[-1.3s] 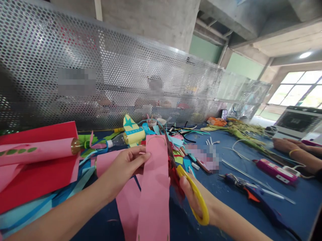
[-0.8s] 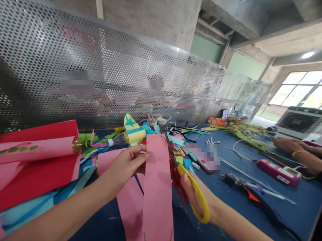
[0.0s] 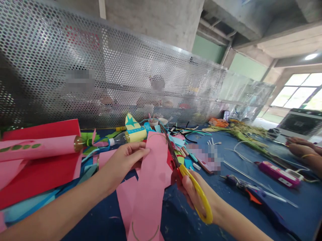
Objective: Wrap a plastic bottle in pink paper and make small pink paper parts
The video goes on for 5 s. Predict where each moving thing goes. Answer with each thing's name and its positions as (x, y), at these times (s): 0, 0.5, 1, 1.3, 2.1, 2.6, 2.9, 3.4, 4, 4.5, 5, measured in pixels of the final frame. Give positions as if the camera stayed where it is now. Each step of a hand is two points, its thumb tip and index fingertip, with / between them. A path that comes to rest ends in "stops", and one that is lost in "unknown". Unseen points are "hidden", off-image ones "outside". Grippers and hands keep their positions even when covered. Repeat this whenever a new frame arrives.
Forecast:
scissors with yellow and red handles: (180, 170) (180, 172) (178, 174) (179, 175) (178, 177) (177, 178) (177, 180) stops
pink paper strip with drawn curves: (151, 178) (147, 176) (137, 172) (136, 171) (128, 165) (128, 164) (128, 164) (126, 171) (126, 172) (127, 173) hidden
left hand: (154, 151)/(149, 155) (153, 148)/(150, 151) (149, 143)/(150, 146) (149, 143)/(149, 148) (144, 141)/(146, 144) (144, 140)/(144, 147) (143, 141)/(143, 149) (148, 146)/(147, 156) stops
right hand: (177, 175)/(180, 188) (180, 176)/(180, 189) (181, 183)/(179, 195) (179, 184)/(178, 197) (180, 188)/(177, 198) (180, 188)/(174, 198) (179, 188)/(171, 201) (182, 194)/(167, 196) (182, 197)/(170, 200) (183, 194)/(170, 200) (183, 195)/(173, 204)

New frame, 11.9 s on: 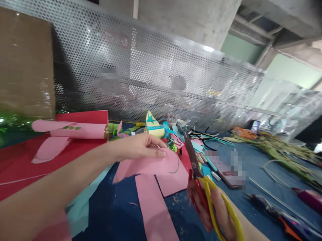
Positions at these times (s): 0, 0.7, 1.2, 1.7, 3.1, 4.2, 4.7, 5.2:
scissors with yellow and red handles: hidden (205, 165) (202, 176) hidden (202, 178) (198, 172) (200, 173) (203, 173)
pink paper strip with drawn curves: (148, 164) (174, 195) (179, 184) (179, 180) (187, 184) (183, 181) (173, 161) (172, 202)
left hand: (168, 157)/(169, 158) (185, 169)/(178, 160) (189, 155)/(177, 155) (187, 151)/(181, 149) (187, 155)/(174, 155) (184, 152)/(177, 144) (165, 135)/(159, 132) (185, 192)/(182, 188)

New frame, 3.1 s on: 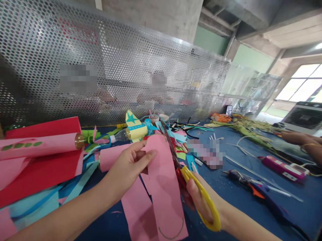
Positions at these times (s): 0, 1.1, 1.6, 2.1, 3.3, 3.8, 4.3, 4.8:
pink paper strip with drawn curves: (164, 183) (162, 180) (152, 160) (153, 204) (148, 179) (150, 179) (152, 182) (154, 182)
left hand: (163, 153)/(150, 155) (159, 150)/(155, 143) (141, 136)/(135, 134) (166, 190)/(164, 186) (162, 151)/(159, 152) (163, 152)/(159, 153) (163, 152)/(160, 152) (166, 153)/(160, 155)
right hand: (180, 179)/(174, 191) (162, 180)/(176, 182) unknown

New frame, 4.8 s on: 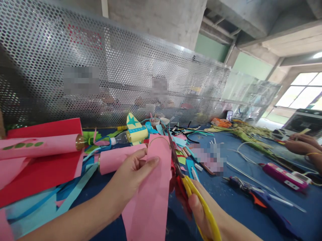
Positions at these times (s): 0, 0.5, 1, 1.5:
pink paper strip with drawn curves: (154, 187) (150, 184) (148, 184) (146, 182)
left hand: (167, 157)/(161, 159) (164, 156)/(160, 157) (162, 155)/(158, 156) (160, 154)/(157, 155)

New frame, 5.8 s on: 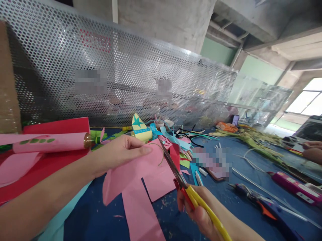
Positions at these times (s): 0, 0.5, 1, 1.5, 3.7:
scissors with yellow and red handles: (185, 188) (183, 197) (183, 196) (180, 200) (182, 207)
pink paper strip with drawn curves: hidden (119, 170) (121, 169) (117, 179) (119, 178)
right hand: (198, 211)/(184, 215) (190, 223)/(179, 220) (198, 226)/(177, 226) (194, 235)/(170, 226) (173, 221)/(173, 233)

